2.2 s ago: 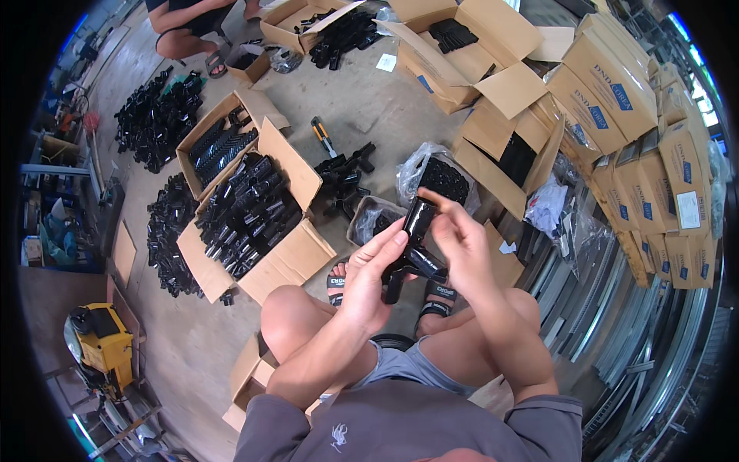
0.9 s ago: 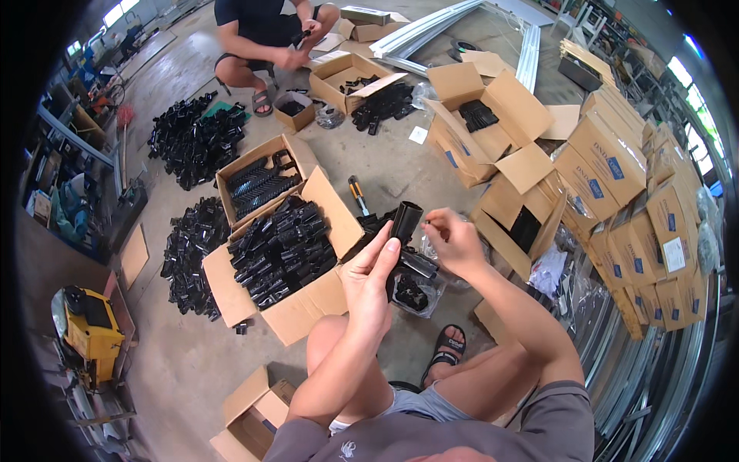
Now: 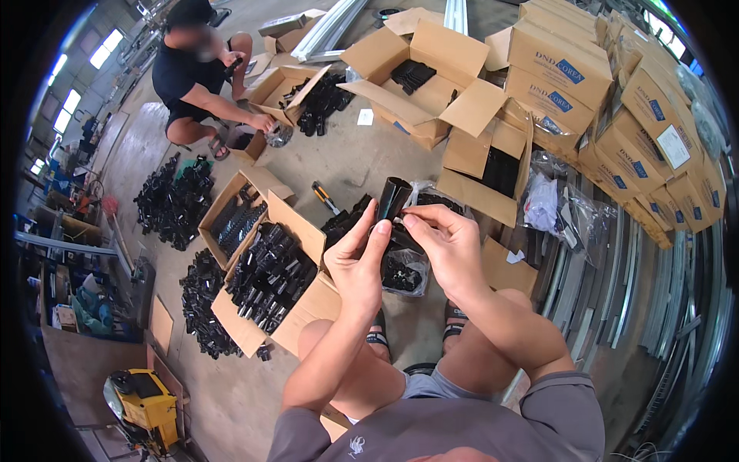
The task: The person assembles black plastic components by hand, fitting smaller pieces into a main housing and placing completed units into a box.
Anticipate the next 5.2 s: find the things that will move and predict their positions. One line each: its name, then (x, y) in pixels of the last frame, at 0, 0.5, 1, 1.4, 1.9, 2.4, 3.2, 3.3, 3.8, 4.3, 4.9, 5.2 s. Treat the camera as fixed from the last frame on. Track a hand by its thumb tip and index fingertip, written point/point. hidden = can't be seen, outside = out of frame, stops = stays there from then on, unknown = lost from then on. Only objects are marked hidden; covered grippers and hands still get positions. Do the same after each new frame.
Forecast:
black three-way pipe connector: (387, 219) (391, 224) (391, 228) (392, 228) (398, 227) (394, 228) (389, 228) (395, 226) (415, 238) (421, 235) (418, 243) (412, 242)
right hand: (409, 219)/(403, 212) (409, 224)/(406, 219) (411, 226)/(409, 225) (410, 226)/(411, 218) (410, 232)/(411, 224) (404, 236)/(405, 232) (409, 226)/(406, 217) (417, 218)/(410, 207) (423, 215)/(419, 205) (444, 200)/(431, 195) (427, 209)/(421, 205) (420, 233)/(411, 214)

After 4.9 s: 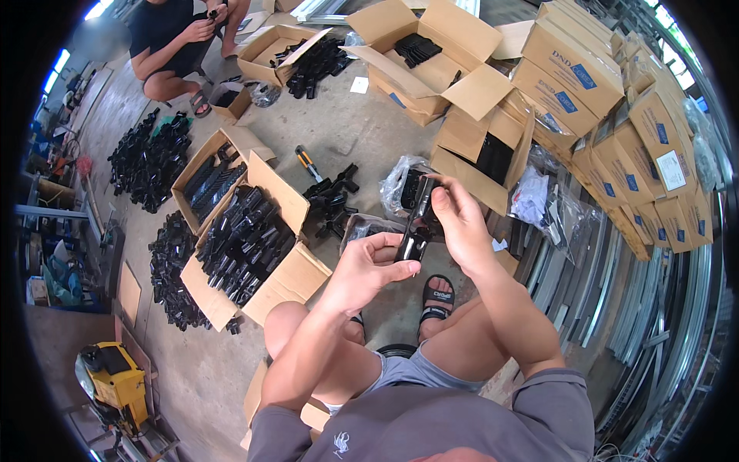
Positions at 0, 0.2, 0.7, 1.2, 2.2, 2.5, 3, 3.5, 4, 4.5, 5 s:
black three-way pipe connector: (419, 222) (414, 220) (407, 214) (403, 209) (358, 204) (360, 203) (359, 199) (384, 219) (383, 230) (382, 230) (348, 180)
left hand: (418, 265)/(414, 245) (410, 264)/(408, 241) (408, 258)/(403, 234) (393, 255)/(390, 222) (332, 233)/(330, 207) (340, 238)/(337, 210) (339, 229)/(333, 203) (369, 237)/(365, 206) (375, 242)/(366, 216) (377, 244)/(368, 219) (342, 216)/(331, 192)
right hand: (435, 187)/(424, 182) (426, 211)/(414, 190) (424, 215)/(423, 205) (423, 216)/(417, 204) (439, 214)/(441, 211) (438, 212)/(437, 209) (442, 199)/(440, 195) (399, 204)/(398, 193) (391, 229)/(388, 223) (392, 233)/(389, 227) (434, 184)/(435, 187)

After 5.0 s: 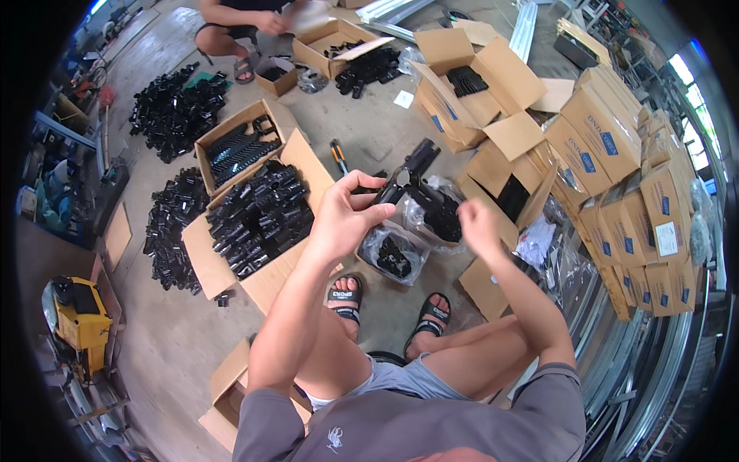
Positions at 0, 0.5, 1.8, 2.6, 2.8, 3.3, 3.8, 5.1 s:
black three-way pipe connector: (406, 180) (370, 140) (383, 145) (401, 152) (403, 155) (410, 159) (408, 161) (426, 151)
left hand: (394, 210)/(386, 187) (359, 187)/(357, 165) (378, 188)/(369, 166) (395, 197)/(380, 176) (396, 199)/(379, 178) (401, 205)/(385, 182) (400, 205)/(385, 184) (416, 203)/(399, 179)
right hand: (464, 206)/(463, 210) (398, 266)/(396, 262) (413, 175)/(416, 161) (410, 180)/(415, 168) (411, 183)/(416, 171) (418, 186)/(420, 176) (419, 193)/(421, 179) (445, 176)/(443, 168)

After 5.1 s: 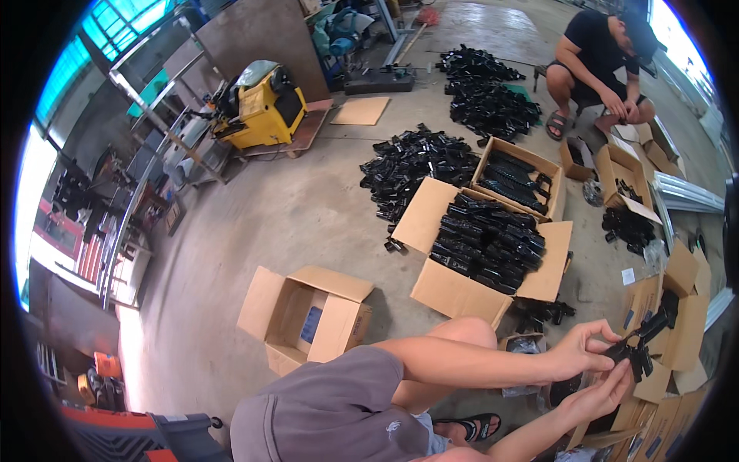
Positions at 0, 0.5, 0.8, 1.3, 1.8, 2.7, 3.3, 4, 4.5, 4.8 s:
black three-way pipe connector: (639, 342) (645, 335) (643, 335) (636, 335) (635, 344) (609, 363) (542, 307) hidden hidden hidden
left hand: (610, 365)/(618, 342) (616, 360)/(623, 340) (613, 361)/(620, 341) (610, 355)/(616, 334) (604, 364)/(613, 340) (591, 379)/(593, 363) (569, 343)/(553, 319) (477, 438)/(483, 435) (484, 445)/(510, 439) (518, 419)/(533, 413)
right hand: (626, 366)/(627, 359) (630, 364)/(635, 354) (628, 363)/(631, 353) (620, 358)/(625, 348) (620, 364)/(623, 352) (602, 379)/(599, 369) (549, 400)/(546, 394) (598, 424)/(593, 415) (656, 351)/(654, 354) (661, 316)/(671, 324)

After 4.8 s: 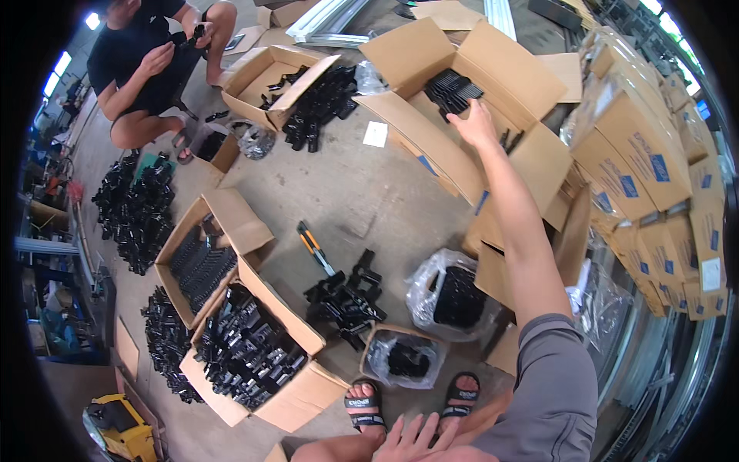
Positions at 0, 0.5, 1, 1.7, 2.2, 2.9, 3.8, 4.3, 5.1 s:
thick stack of black connector halves: (453, 92) (447, 87) (451, 89) (443, 113) (472, 130) (380, 244) (395, 251) stops
small bunch of black connector halves: (509, 141) (509, 141) (509, 141) (509, 141) (509, 141) (509, 141) (509, 141) (516, 135) (478, 105)
left hand: (444, 450)/(453, 419) (401, 431)/(406, 390) (406, 429)/(409, 387) (416, 441)/(411, 396) (434, 453)/(432, 413) (456, 449)/(475, 422) (469, 455)/(484, 411) (466, 437)/(478, 402) (466, 437)/(483, 399)
right hand: (449, 114)/(471, 97) (442, 107)/(469, 80) (444, 105)/(474, 83) (439, 123)/(461, 107) (461, 115)/(468, 125) (377, 253)/(394, 227) (425, 176)/(430, 181) (497, 141)/(508, 128) (472, 112)/(479, 102)

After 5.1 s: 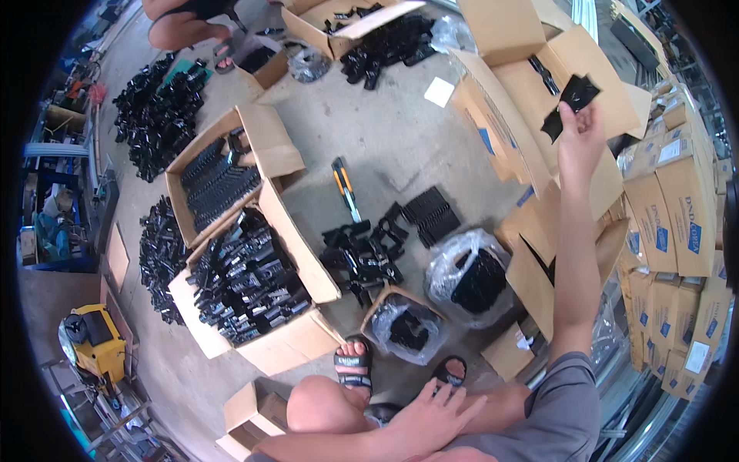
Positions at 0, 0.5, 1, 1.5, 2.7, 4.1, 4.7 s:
small bunch of black connector halves: (572, 104) (426, 204) (429, 227) (429, 227) (429, 227) hidden hidden
cardboard box of black parts: (554, 260) (554, 260) (559, 255) (572, 260) (577, 288) stops
black connector half: hidden hidden hidden hidden (570, 251) (539, 388) (516, 420)
left hand: (455, 429)/(482, 395) (455, 441)/(481, 411) (443, 454)/(478, 429) (443, 436)/(474, 404) (438, 444)/(468, 420) (489, 394)/(492, 348) (489, 440)/(496, 419)
right hand: (559, 106)/(568, 100) (430, 212)/(435, 204) (567, 251)/(569, 248) (527, 226)/(546, 209) (571, 251)/(572, 244) (544, 370)/(532, 361) (550, 395)/(547, 384)

